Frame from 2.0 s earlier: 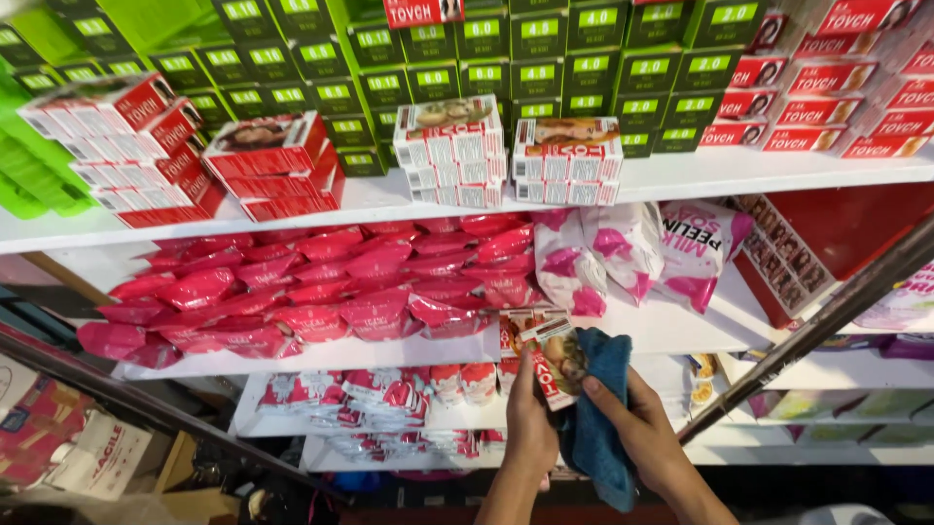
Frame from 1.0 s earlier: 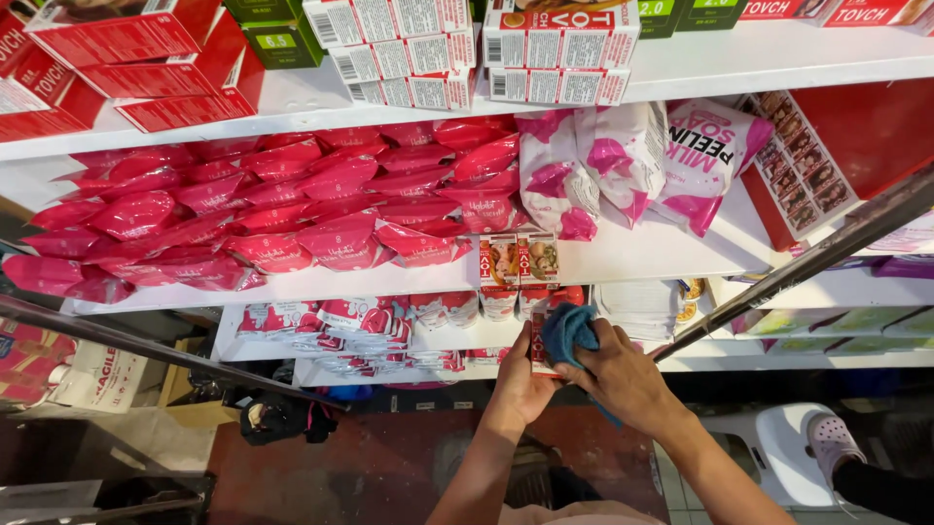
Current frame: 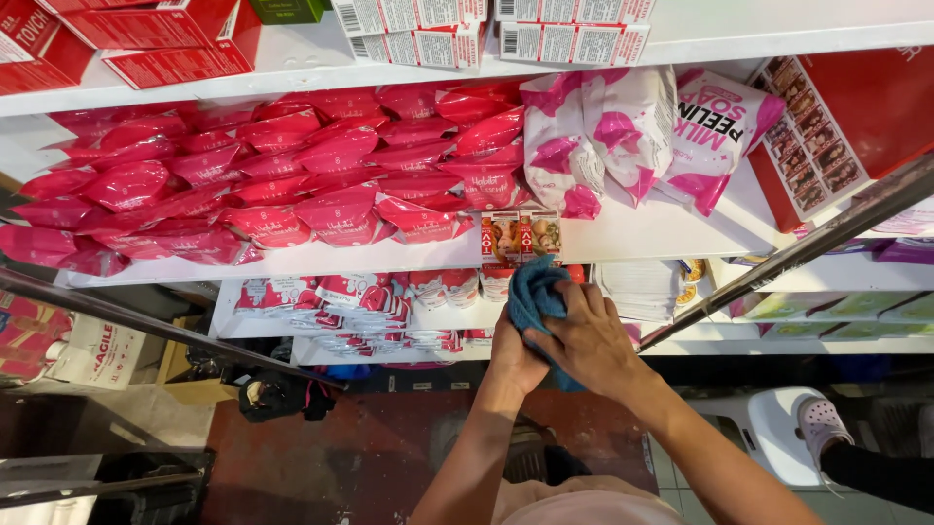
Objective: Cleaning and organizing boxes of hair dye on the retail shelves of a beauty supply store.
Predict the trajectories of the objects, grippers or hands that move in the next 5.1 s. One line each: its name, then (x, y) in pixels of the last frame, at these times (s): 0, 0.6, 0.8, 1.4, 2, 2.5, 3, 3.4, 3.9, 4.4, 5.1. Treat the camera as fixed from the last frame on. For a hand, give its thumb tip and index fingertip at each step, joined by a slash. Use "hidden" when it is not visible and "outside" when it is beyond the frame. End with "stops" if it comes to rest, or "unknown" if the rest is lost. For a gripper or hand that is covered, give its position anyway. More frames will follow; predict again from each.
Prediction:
red and white hair dye box: (538, 310) (526, 307) (528, 308) (535, 309) (536, 304) (524, 294) (532, 306) (529, 297) (546, 306) (555, 308) (568, 311)
blue cleaning cloth: (537, 302) (551, 314) (558, 309) (571, 316) (566, 313) (546, 326) (561, 318) (577, 322) (586, 312) (560, 308) (620, 326)
left hand: (520, 292)/(547, 281) (518, 300)/(549, 294) (529, 304)/(558, 295) (510, 293)/(539, 288) (523, 297)/(558, 290) (507, 291)/(543, 285) (520, 297)/(555, 291) (505, 288)/(531, 277) (521, 291)/(552, 286) (530, 291)/(566, 287) (552, 304)/(571, 297)
right hand: (531, 340)/(542, 330) (544, 349)/(557, 342) (546, 332)/(562, 327) (566, 344)/(574, 333) (551, 326)/(566, 321) (533, 360)/(546, 350) (552, 344)/(565, 334) (566, 344)/(578, 337) (575, 330)/(588, 323) (548, 344)/(559, 332) (623, 278)/(615, 295)

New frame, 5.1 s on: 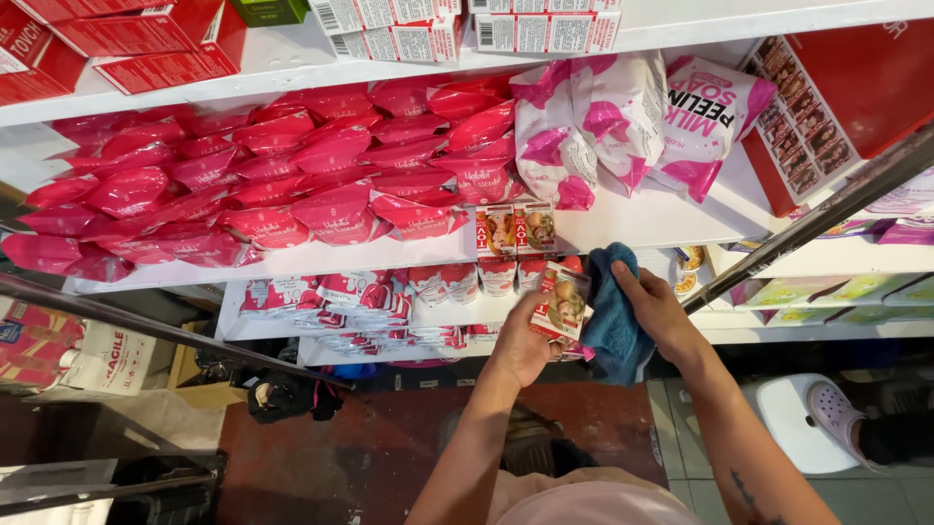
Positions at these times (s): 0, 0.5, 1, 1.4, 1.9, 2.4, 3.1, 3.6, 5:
red and white hair dye box: (562, 303) (547, 288) (531, 300) (545, 307) (562, 314) (572, 284) (532, 298) (551, 312) (523, 230)
blue cleaning cloth: (614, 316) (592, 352) (609, 315) (545, 282) (611, 310) (602, 333) (593, 307) (580, 320) (554, 286)
left hand: (545, 297)/(564, 289) (531, 283)/(527, 279) (501, 276)/(538, 274) (532, 294)/(564, 285) (534, 288)/(571, 293) (542, 292)/(548, 282) (504, 272)/(525, 270) (539, 286)/(556, 289) (489, 267)/(473, 237)
right hand: (615, 268)/(609, 285) (574, 318)/(573, 304) (611, 282)/(595, 279) (530, 329)/(545, 305) (611, 260)/(603, 268) (590, 291)/(584, 292) (597, 297)/(587, 284) (573, 302)/(577, 293) (541, 243)/(551, 253)

